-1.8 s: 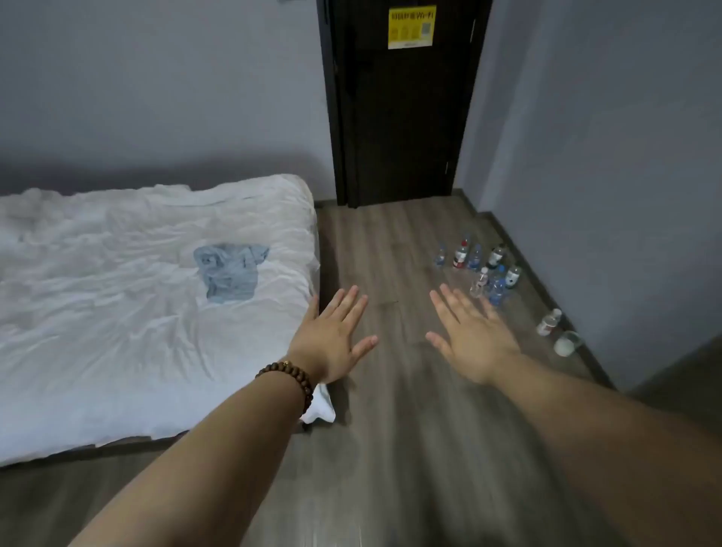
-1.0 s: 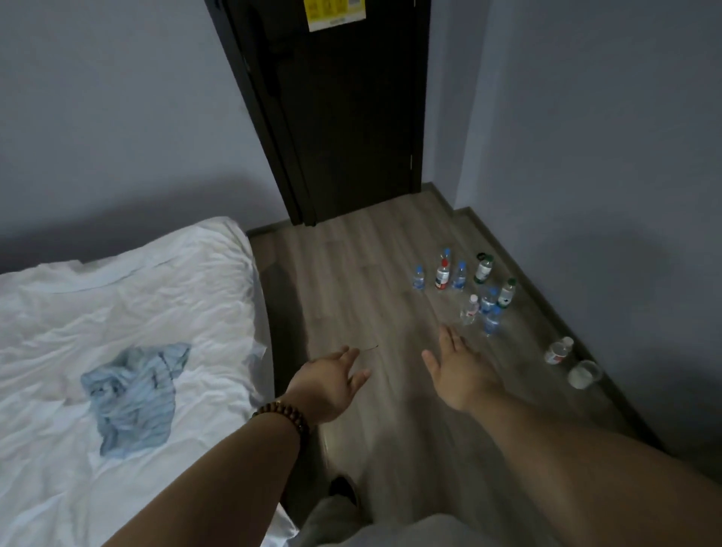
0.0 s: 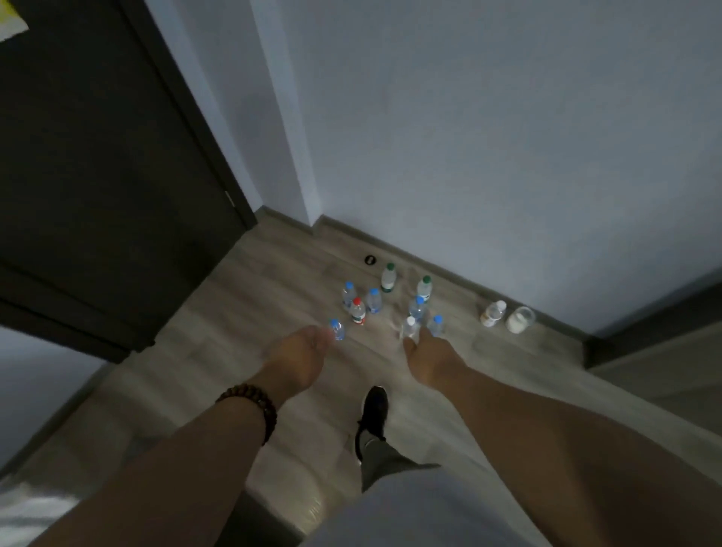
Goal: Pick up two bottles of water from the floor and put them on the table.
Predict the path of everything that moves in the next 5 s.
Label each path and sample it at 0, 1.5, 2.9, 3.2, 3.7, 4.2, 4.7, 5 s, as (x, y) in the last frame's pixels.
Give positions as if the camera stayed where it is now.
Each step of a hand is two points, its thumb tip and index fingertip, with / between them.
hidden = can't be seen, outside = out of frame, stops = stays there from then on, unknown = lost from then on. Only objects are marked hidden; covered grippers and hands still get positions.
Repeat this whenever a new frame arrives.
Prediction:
blue-capped water bottle: (349, 295) (349, 295) (349, 295) (349, 295) (349, 295) (350, 294) (341, 287) (319, 284)
red-capped water bottle: (358, 310) (358, 310) (358, 310) (358, 310) (358, 310) (356, 308) (357, 313) (354, 326)
left hand: (327, 332)/(324, 338) (293, 218)/(283, 228) (305, 321)/(300, 322) (316, 312)/(313, 313) (348, 284)/(345, 275) (351, 288)/(350, 284) (336, 284)/(338, 278) (318, 280)/(321, 274)
right hand: (407, 336)/(422, 327) (326, 251)/(336, 257) (327, 342)/(338, 343) (334, 333)/(344, 334) (354, 315)/(361, 313) (355, 304)/(360, 298) (357, 312)/(361, 304) (350, 323)/(356, 316)

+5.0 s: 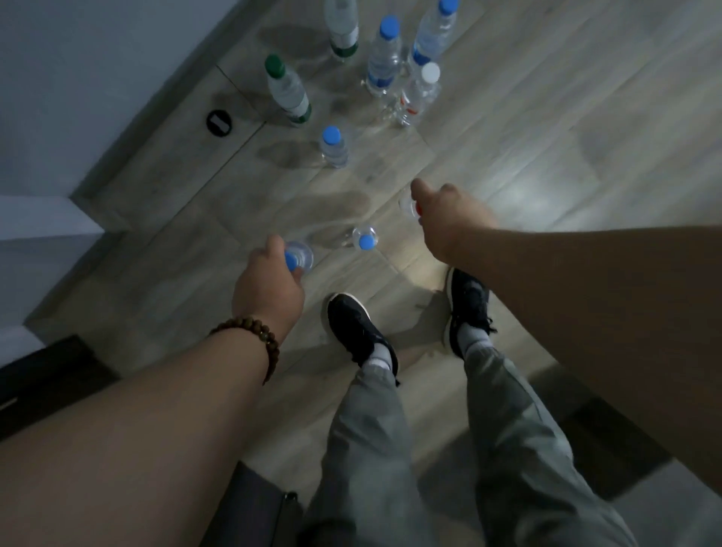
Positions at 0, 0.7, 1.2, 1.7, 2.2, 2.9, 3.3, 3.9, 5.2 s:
blue-capped water bottle: (297, 258) (623, 349) outside outside hidden hidden hidden hidden hidden
red-capped water bottle: (412, 205) outside outside outside hidden hidden hidden hidden hidden
left hand: (297, 264)/(282, 252) outside unknown
right hand: (436, 215)/(419, 196) outside outside unknown

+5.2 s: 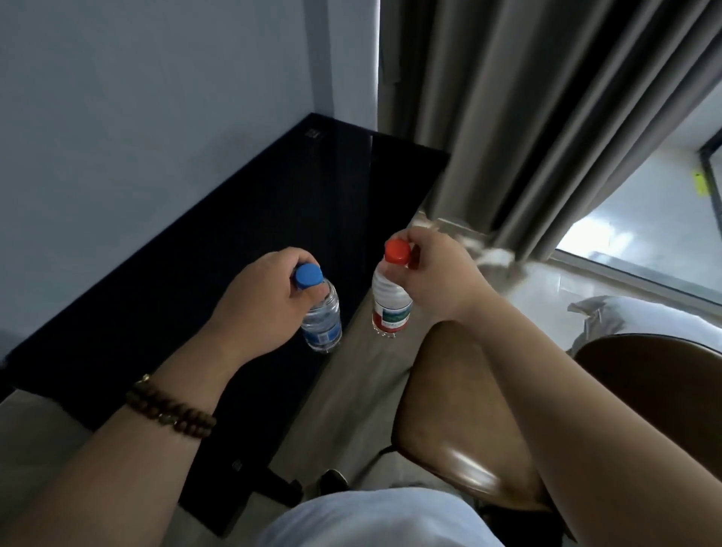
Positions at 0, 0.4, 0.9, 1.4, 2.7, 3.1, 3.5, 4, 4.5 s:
blue-capped water bottle: (319, 312) (253, 297) (202, 277) (240, 210) (256, 186) (253, 185) (253, 185) (253, 185) hidden
red-capped water bottle: (391, 292) (325, 262) (253, 227) (271, 180) (279, 167) (279, 166) (279, 166) (279, 166) hidden
left hand: (324, 287)/(320, 276) (249, 263)/(240, 251) (197, 236)/(189, 227) (233, 182)/(224, 173) (253, 151)/(241, 146) (254, 159)/(222, 146) (266, 196)/(249, 201) (226, 349)/(209, 364) outside
right hand: (382, 264)/(388, 251) (300, 229)/(305, 216) (233, 193)/(233, 185) (258, 149)/(255, 143) (272, 137)/(264, 128) (280, 127)/(283, 121) (282, 181)/(288, 179) (227, 327)/(238, 318) outside

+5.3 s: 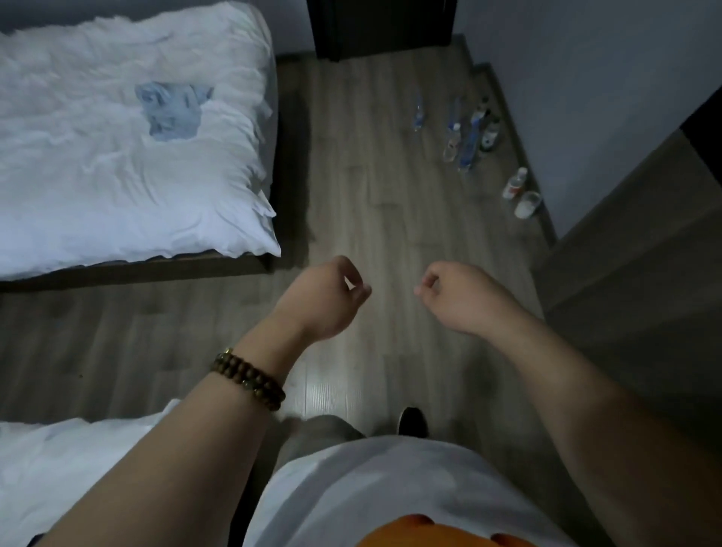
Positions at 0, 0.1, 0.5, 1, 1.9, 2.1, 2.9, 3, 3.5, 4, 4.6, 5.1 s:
white-capped water bottle: (452, 143) (452, 143) (452, 143) (452, 143) (452, 143) (452, 143) (452, 143) (452, 143) (452, 143) (452, 143) (453, 142) (453, 124)
left hand: (367, 283)/(355, 284) (360, 251)/(349, 254) (334, 124)/(328, 127) (366, 37)/(361, 40) outside outside outside outside (451, 61)/(451, 64) (453, 94)/(460, 92) (456, 104)/(462, 102) (456, 88)/(463, 90)
right hand: (415, 288)/(427, 296) (407, 250)/(421, 257) (372, 126)/(380, 133) (396, 49)/(401, 61) outside outside (482, 2)/(481, 11) (476, 16)/(475, 24) (451, 83)/(453, 83) (449, 120)/(456, 130) (455, 126)/(462, 136) (456, 108)/(460, 114)

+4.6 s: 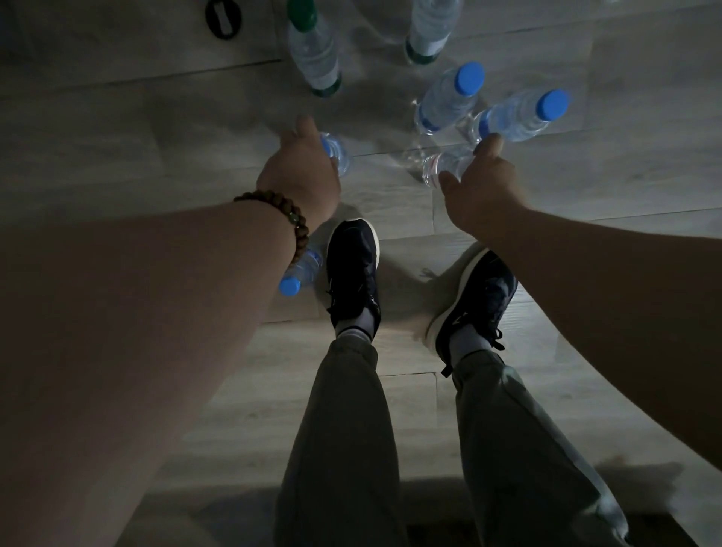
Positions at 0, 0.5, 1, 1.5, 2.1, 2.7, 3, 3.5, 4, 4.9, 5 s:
blue-capped water bottle: (334, 155) (356, 183) hidden hidden hidden hidden hidden hidden hidden hidden hidden
white-capped water bottle: (443, 167) (462, 185) outside hidden hidden hidden hidden hidden hidden hidden hidden
left hand: (328, 159)/(306, 131) (349, 182)/(345, 144) unknown
right hand: (448, 172)/(487, 145) (479, 188)/(510, 173) unknown

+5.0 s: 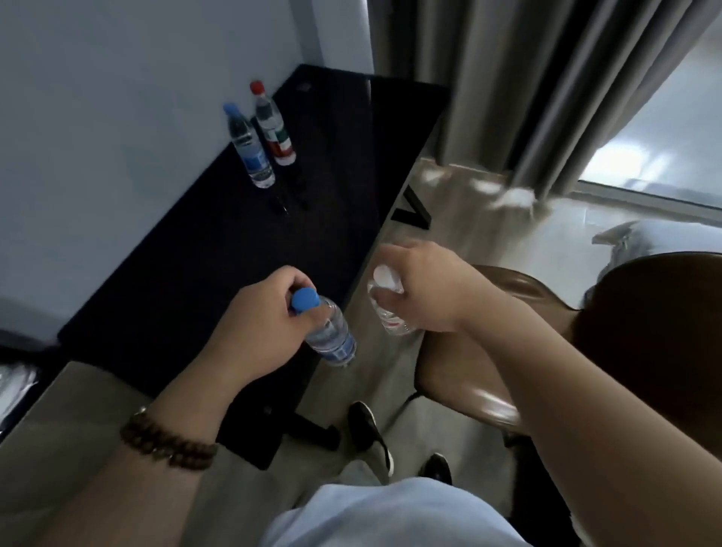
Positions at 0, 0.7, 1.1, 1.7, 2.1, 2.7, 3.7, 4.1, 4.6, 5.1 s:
blue-capped water bottle: (326, 329) (218, 251) (246, 213) (298, 149) (297, 150) (297, 152) (297, 152) hidden hidden hidden
white-capped water bottle: (391, 303) (298, 230) (289, 189) (314, 135) (305, 136) (309, 134) (309, 134) hidden hidden hidden
left hand: (330, 308)/(315, 299) (204, 209)/(190, 200) (238, 165)/(227, 155) (293, 105)/(284, 98) (291, 104)/(284, 97) (288, 106)/(267, 102) (240, 347)/(237, 369) outside outside unknown
right hand: (374, 290)/(375, 276) (256, 188)/(256, 180) (265, 137)/(260, 133) (298, 81)/(293, 80) (288, 80)/(285, 79) (300, 71)/(301, 56) (262, 299)/(271, 293) outside outside unknown

